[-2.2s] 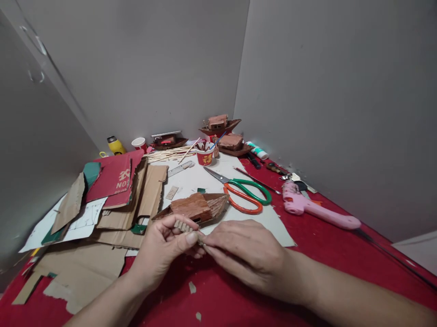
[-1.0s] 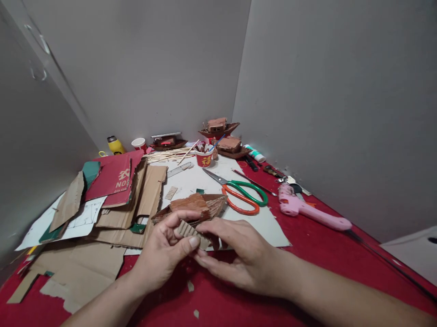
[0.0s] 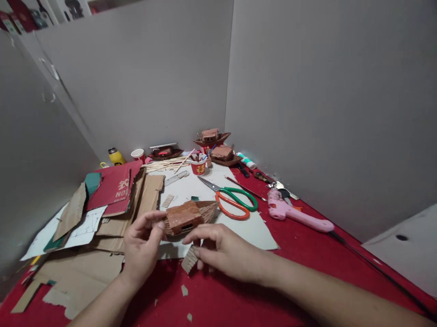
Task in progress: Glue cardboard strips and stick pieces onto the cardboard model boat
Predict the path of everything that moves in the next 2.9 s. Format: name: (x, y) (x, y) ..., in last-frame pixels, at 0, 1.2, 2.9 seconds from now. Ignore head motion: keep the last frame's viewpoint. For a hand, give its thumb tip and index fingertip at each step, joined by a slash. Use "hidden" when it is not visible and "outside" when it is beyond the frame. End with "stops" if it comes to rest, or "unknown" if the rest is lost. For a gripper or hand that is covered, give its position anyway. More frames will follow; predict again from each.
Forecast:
small corrugated cardboard strip: (190, 259) (199, 256) (199, 256)
left hand: (163, 221)/(166, 216) (155, 215)/(152, 202) unknown
right hand: (198, 252)/(183, 248) (206, 209)/(210, 220) (207, 210)/(211, 223)

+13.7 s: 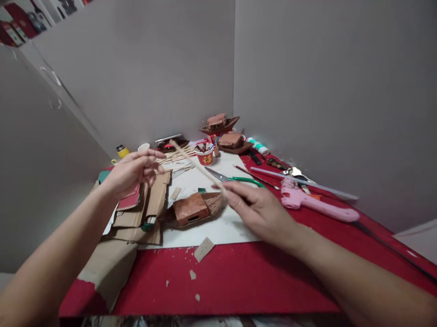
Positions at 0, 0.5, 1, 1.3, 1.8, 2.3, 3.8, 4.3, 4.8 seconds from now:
wooden stick: (199, 168) (201, 175) (202, 183) (203, 188) (191, 235) (210, 230) (202, 236) (182, 252) (179, 253)
left hand: (156, 161)/(164, 161) (172, 170)/(169, 165) (170, 142)/(174, 145) (191, 162)/(203, 166) (216, 212)/(228, 215) (215, 230)/(224, 245) (213, 225)/(221, 237) (212, 225)/(211, 243) (209, 244)/(211, 260)

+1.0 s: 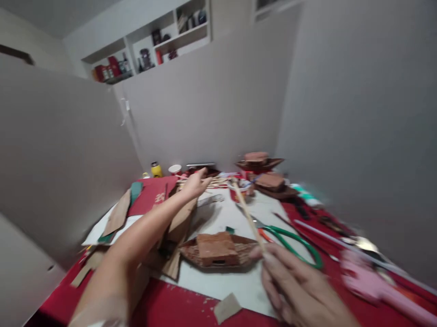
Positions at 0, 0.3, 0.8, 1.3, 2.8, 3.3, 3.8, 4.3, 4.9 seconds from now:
wooden stick: (245, 223) (246, 230) (227, 279) (247, 282) (236, 285) (209, 295) (202, 295) outside outside
left hand: (211, 170)/(212, 173) (239, 198)/(248, 205) (263, 264)/(275, 273) (255, 285)/(263, 310) (251, 278)/(259, 297) (250, 277)/(245, 299) (242, 299)/(240, 321) outside outside

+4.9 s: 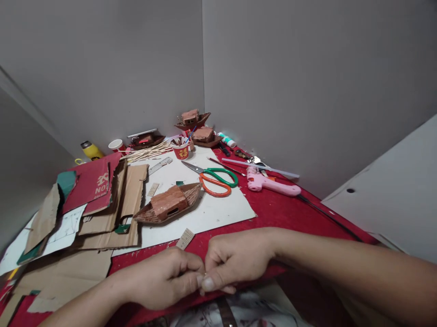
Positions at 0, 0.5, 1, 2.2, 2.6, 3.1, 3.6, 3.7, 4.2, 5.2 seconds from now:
brown cardboard model boat: (169, 203) (169, 203) (169, 203) (169, 203) (172, 209) (178, 196) stops
wooden stick: (203, 276) (175, 249) (161, 236) (152, 255) (124, 238) (148, 218) (138, 256) (132, 287) outside hidden
scissors with orange and green handles: (209, 176) (209, 176) (204, 177) (238, 190) (273, 196) (275, 205) (236, 244) (223, 261) (180, 313) outside
left hand: (208, 280)/(191, 293) (186, 238)/(195, 247) (169, 223)/(180, 219) (171, 230)/(167, 240) (153, 223)/(147, 219) (166, 215)/(165, 209) (144, 253)/(162, 241) (135, 285)/(159, 250) outside/(155, 316) unknown
right hand: (205, 292)/(234, 293) (209, 183)/(214, 185) (211, 183)/(213, 177) (233, 200)/(233, 203) (286, 205)/(248, 208) (286, 219)/(248, 224) (242, 277)/(224, 245) (229, 301)/(218, 269) outside/(198, 325) outside

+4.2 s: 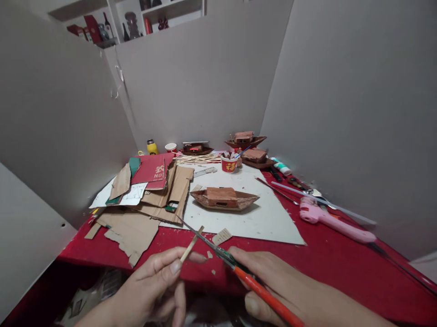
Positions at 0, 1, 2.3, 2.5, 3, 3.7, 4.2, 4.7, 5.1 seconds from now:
wooden stick: (180, 263) hidden outside outside (178, 295) (205, 245) (219, 230) (226, 230) (220, 243)
scissors with orange and green handles: (229, 262) (204, 320) outside (207, 306) (231, 283) (249, 251) (258, 241) (259, 238) (259, 241)
right hand: (235, 300)/(236, 285) outside outside (213, 325)/outside (233, 297)/(240, 293) (252, 269)/(257, 266) (262, 252)/(273, 259) (265, 251)/(272, 256) (272, 255)/(272, 258)

